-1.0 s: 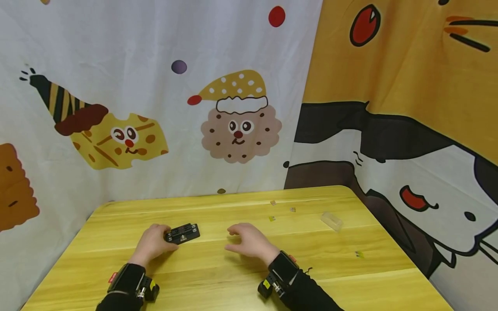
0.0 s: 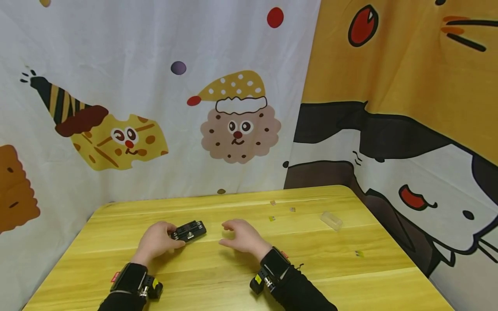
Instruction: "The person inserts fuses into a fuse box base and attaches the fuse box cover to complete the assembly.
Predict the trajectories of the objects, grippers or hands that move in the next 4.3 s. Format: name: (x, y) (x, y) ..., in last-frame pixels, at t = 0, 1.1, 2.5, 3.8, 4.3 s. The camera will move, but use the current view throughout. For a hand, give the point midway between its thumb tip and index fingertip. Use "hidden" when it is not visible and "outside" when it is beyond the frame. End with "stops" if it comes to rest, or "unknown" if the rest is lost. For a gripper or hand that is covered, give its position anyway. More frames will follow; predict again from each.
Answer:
black fuse box base: (189, 232) (223, 235) (248, 249) stops
left hand: (182, 239) (217, 243) (241, 255) stops
right hand: (223, 235) (237, 234) (261, 252) (264, 253) (290, 247)

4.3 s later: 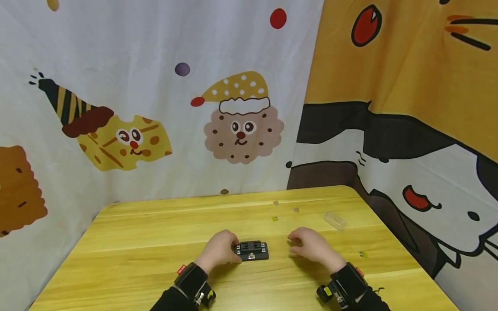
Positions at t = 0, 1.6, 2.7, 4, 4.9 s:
small yellow blade fuse: (363, 254) (363, 254) hidden (338, 243) (299, 237)
right hand: (293, 247) (371, 252) unknown

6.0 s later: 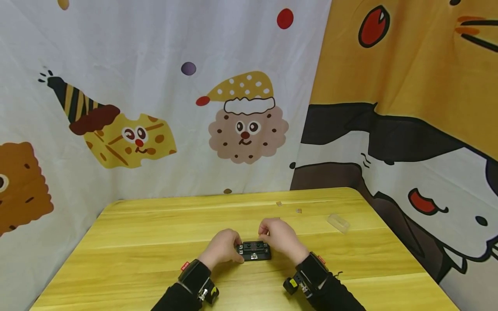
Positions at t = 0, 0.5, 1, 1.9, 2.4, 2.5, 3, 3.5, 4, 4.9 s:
small yellow blade fuse: (261, 238) (251, 240) (246, 242) (245, 244) stops
right hand: (263, 238) (252, 240) (249, 240) (248, 243) (247, 245) (247, 245) (248, 245) (247, 246) (247, 246) (269, 231)

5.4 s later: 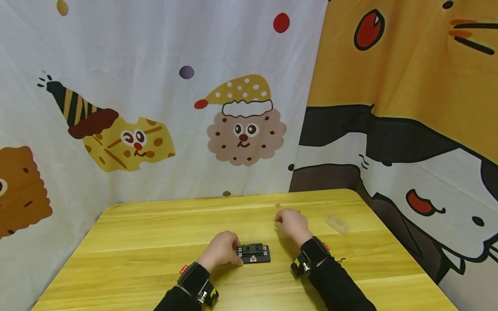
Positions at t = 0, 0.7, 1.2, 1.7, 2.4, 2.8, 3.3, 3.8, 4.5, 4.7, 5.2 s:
small yellow blade fuse: hidden (276, 221) (275, 222) (274, 221) (274, 220) (276, 219) (272, 220) (264, 227) (250, 240) (248, 244) (246, 248)
right hand: (279, 224) (280, 222) (277, 224) (278, 223) (279, 221) (281, 220) (278, 221) (266, 226) (252, 240) (250, 243) (247, 248)

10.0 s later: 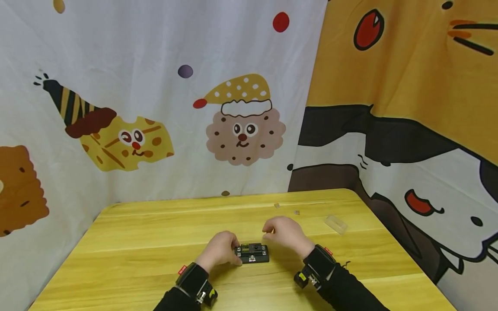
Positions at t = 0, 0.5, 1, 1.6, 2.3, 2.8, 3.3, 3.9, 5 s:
small tan blade fuse: (297, 213) hidden hidden (298, 212) (297, 211) (295, 212) (296, 212) (292, 211) (273, 217)
right hand: (266, 236) (286, 225) (296, 214) (301, 213) (301, 214) (300, 215) (299, 214) (296, 211) (277, 217)

